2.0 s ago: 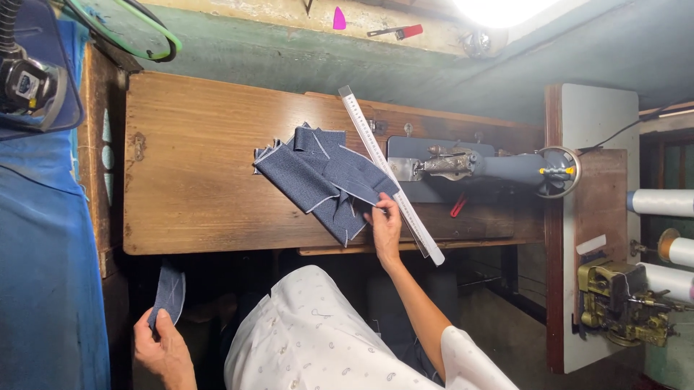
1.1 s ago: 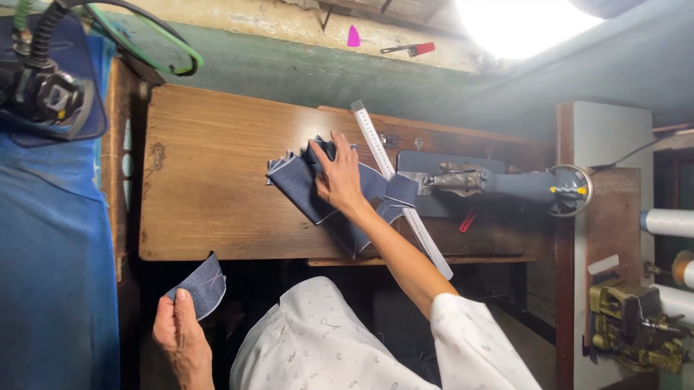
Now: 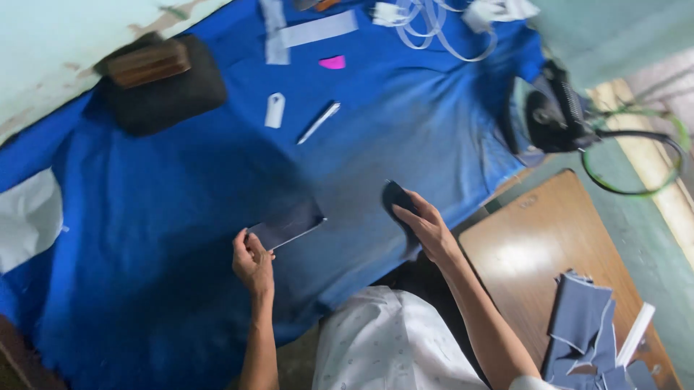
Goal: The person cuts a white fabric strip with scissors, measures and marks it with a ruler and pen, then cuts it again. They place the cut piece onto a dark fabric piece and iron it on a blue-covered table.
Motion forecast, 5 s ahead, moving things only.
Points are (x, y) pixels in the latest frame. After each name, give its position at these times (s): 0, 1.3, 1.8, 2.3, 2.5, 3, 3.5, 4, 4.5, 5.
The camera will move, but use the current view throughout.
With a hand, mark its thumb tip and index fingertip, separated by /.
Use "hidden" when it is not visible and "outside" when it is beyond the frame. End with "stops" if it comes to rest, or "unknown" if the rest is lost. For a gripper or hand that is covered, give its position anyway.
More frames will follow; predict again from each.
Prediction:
dark denim piece with curved white-stitched edge: (287, 223) (296, 228) (296, 228) (296, 228) (296, 228) (296, 228) (296, 228) (333, 207) stops
dark denim piece with white-stitched edge: (399, 199) (239, 184) (239, 184) (239, 184) (239, 184) (234, 177) (278, 218) (200, 232) stops
white fabric strip: (274, 30) (274, 30) (274, 30) (274, 30) (274, 30) (255, 30) (266, 104) (266, 104) (270, 104) (275, 159)
white fabric strip: (320, 29) (320, 29) (314, 40) (302, 54) (326, 61) (323, 81) (319, 99) (319, 99) (306, 105) (338, 117)
white pen: (319, 122) (281, 183) hidden hidden hidden hidden hidden hidden hidden hidden
left hand: (253, 235)/(251, 232) (264, 203)/(270, 193) unknown
right hand: (393, 207)/(393, 195) (294, 156)/(287, 150) (324, 42)/(325, 23) (320, 67)/(299, 41) (293, 62)/(284, 45) (275, 44)/(271, 44) (337, 168)/(328, 167) (357, 199)/(368, 169) (332, 146)/(324, 174) (333, 94)/(325, 98)

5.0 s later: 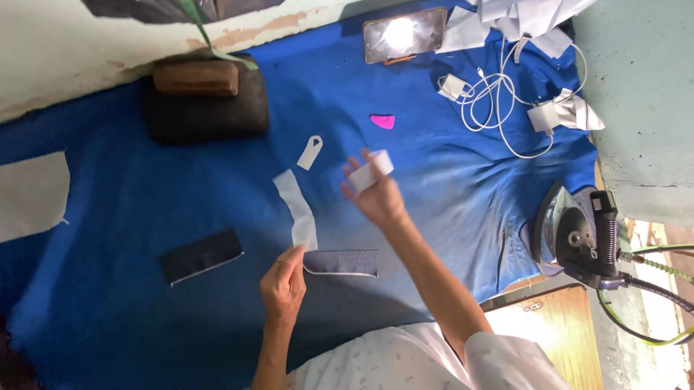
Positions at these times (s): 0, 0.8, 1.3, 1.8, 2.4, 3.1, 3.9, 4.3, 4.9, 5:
white fabric strip: (297, 210) (358, 256) (382, 260) (347, 267) (344, 263) stops
white fabric strip: (370, 172) (391, 187) stops
black steam iron: (578, 237) (578, 237) (578, 237) (578, 237) (578, 237) (578, 237) (578, 237) (579, 234) (476, 273) (436, 282)
left hand: (303, 257)/(302, 248) (325, 289)/(321, 286) (363, 274)/(356, 257) (313, 293)/(314, 270) (311, 266)/(309, 273) (311, 266)/(307, 274) (360, 281)/(366, 266) stops
right hand: (374, 160)/(363, 156) (377, 247)/(352, 244) (430, 260)/(417, 253) (389, 278)/(382, 263) (372, 260)/(385, 274) (373, 257)/(386, 272) (414, 249)/(418, 256) (585, 199)/(619, 215) (472, 276)/(488, 260) (426, 301)/(441, 279)

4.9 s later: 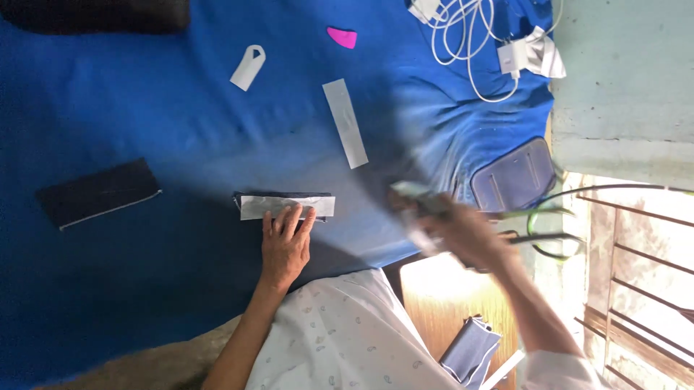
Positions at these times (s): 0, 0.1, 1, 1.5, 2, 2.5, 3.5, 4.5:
black steam iron: (428, 217) (387, 226) (354, 216) (367, 215) (368, 216) (366, 215) (362, 216) (333, 217)
left hand: (307, 227)/(314, 211) (306, 227)/(314, 211) (260, 210)/(269, 199) (260, 212)/(270, 199) stops
right hand: (425, 219)/(441, 204) (378, 244)/(393, 222) (332, 230)/(351, 218) (353, 255)/(372, 197) (375, 266)/(379, 221) (369, 257)/(384, 198) (343, 236)/(364, 227) (310, 254)/(333, 234)

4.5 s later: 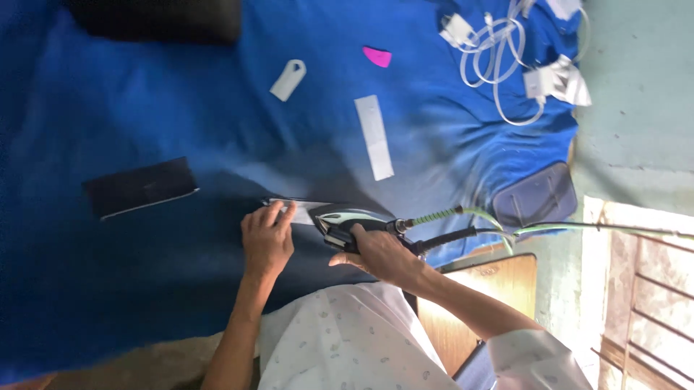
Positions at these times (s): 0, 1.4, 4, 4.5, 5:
black steam iron: (356, 227) (405, 257) hidden hidden (304, 228)
white pressing cloth: hidden (77, 140) (333, 203) stops
left hand: (283, 220)/(292, 205) (73, 188)/(46, 159) outside outside outside
right hand: (334, 261)/(356, 244) (390, 272)/(411, 265) unknown

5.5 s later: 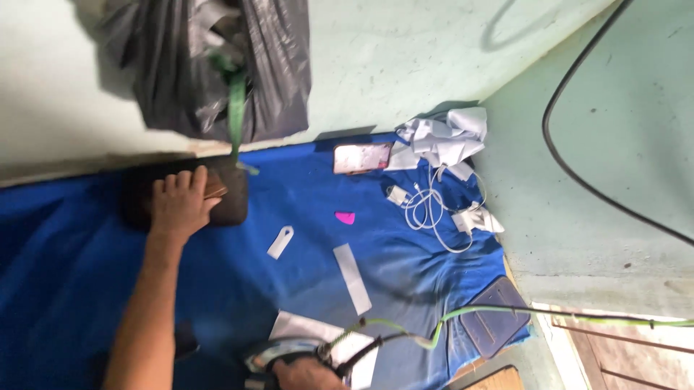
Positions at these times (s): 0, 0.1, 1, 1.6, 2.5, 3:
black steam iron: (287, 363) (286, 366) (311, 370) (299, 366) (299, 378) (297, 372)
brown wooden block: (193, 190) (194, 212) outside stops
left hand: (216, 201)/(200, 170) (221, 216)/(205, 189) outside outside stops
right hand: (256, 365)/(273, 351) outside/(276, 376) outside/(317, 378) (268, 387)/(297, 365) outside/(301, 373) outside/(297, 374)

